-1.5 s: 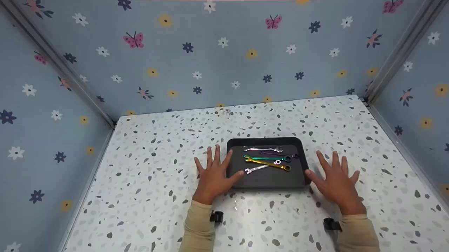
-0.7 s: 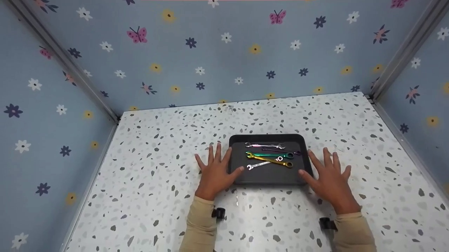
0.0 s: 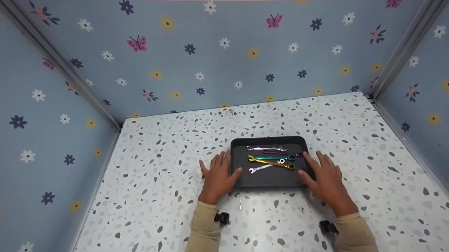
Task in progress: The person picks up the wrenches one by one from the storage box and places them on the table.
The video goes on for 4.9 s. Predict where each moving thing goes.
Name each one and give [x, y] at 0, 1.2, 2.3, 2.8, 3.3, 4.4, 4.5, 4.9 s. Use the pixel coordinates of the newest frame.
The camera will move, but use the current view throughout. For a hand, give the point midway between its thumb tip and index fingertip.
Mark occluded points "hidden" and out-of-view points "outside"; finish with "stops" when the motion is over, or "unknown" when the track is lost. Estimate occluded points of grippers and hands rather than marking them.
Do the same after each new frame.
right hand: [297, 158] [290, 163] [279, 155] [278, 157] [276, 156] [267, 155] stops

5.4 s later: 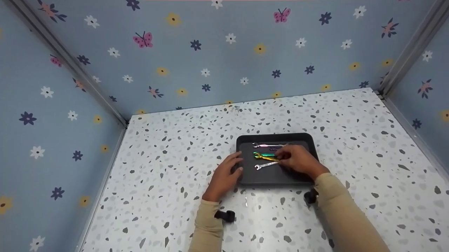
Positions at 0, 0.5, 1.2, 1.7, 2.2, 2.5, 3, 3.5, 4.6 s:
gold combination wrench: [276, 160] [277, 160] [278, 159] [278, 160] [277, 159] [277, 157] [279, 154] [279, 150] [285, 147]
right hand: [272, 156] [273, 157] [273, 157] [273, 157] [273, 157] [274, 155] [274, 152] [275, 149] [279, 142]

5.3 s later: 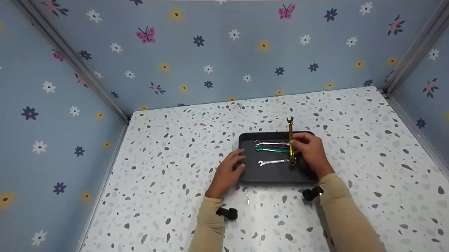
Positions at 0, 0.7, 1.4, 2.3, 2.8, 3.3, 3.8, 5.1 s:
gold combination wrench: [291, 141] [294, 139] [301, 135] [316, 144] [323, 147] [328, 150] [334, 153] [332, 154]
right hand: [286, 135] [288, 134] [295, 131] [310, 138] [315, 140] [320, 143] [326, 145] [325, 147]

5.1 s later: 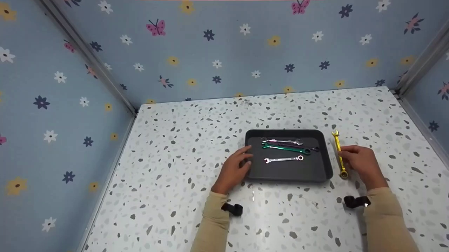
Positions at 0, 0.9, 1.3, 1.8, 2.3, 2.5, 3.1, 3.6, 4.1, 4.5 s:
gold combination wrench: [340, 154] [336, 157] [336, 157] [336, 158] [334, 159] [334, 158] [330, 156] stops
right hand: [332, 147] [331, 149] [331, 149] [331, 149] [331, 149] [332, 149] [333, 146] [330, 143] [326, 141] [316, 140]

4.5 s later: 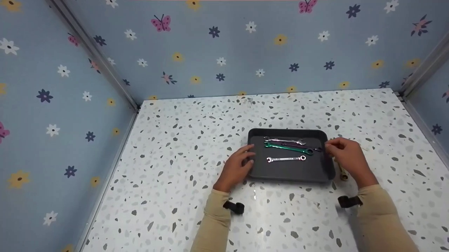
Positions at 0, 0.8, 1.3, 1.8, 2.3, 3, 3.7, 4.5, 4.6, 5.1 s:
right hand: [320, 140] [307, 141] [302, 142] [298, 140] [297, 142] [292, 144] [287, 146] [282, 151] stops

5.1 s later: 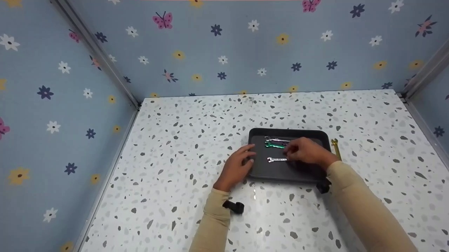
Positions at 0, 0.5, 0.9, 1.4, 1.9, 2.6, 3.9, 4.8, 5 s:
silver combination wrench: [286, 160] [286, 160] [286, 160] [285, 160] [284, 160] [284, 160] [285, 158] [288, 152] [287, 150]

